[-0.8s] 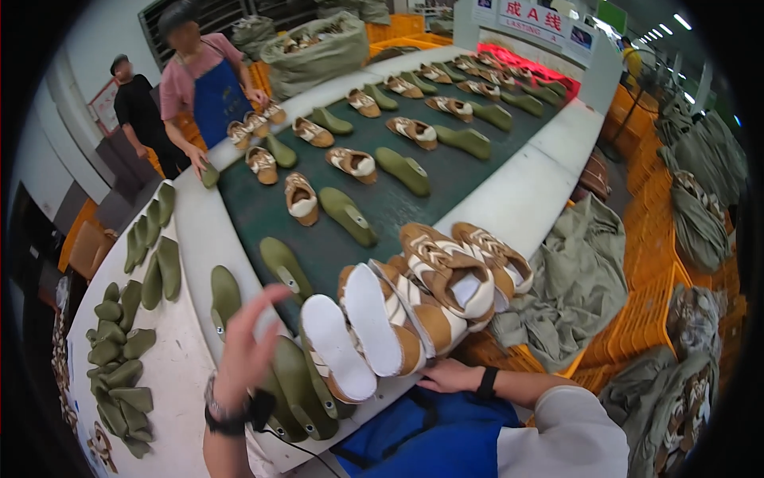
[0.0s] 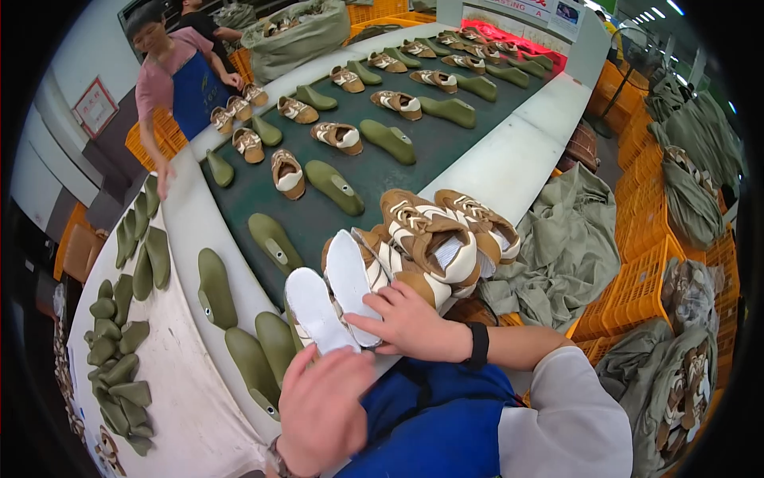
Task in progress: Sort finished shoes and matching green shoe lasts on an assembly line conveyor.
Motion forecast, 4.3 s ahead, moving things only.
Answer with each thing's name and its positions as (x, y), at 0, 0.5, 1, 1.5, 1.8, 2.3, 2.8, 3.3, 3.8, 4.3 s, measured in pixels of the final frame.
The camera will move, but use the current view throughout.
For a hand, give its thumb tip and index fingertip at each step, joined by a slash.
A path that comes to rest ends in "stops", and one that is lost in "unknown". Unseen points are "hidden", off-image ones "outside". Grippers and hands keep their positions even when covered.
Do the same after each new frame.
brown and white lace-up sneaker: (357, 284) (299, 333) (277, 306) (304, 309) (316, 322) (319, 338) (320, 349) (326, 333) (313, 314) (319, 297)
left hand: (339, 391)/(367, 370) (344, 370)/(319, 331) (309, 354)/(258, 323) (305, 350)/(288, 334) (318, 360)/(310, 345) (318, 371)/(318, 359) (326, 386)/(329, 368) (328, 380)/(333, 361) (330, 399)/(326, 378) (344, 401)/(321, 386)
right hand: (382, 349)/(353, 319) (396, 336)/(358, 292) (341, 342)/(322, 285) (347, 340)/(329, 319) (338, 348)/(320, 321) (352, 363)/(324, 362) (353, 373)/(342, 375) (345, 370)/(335, 358) (343, 376)/(332, 368) (357, 332)/(344, 302)

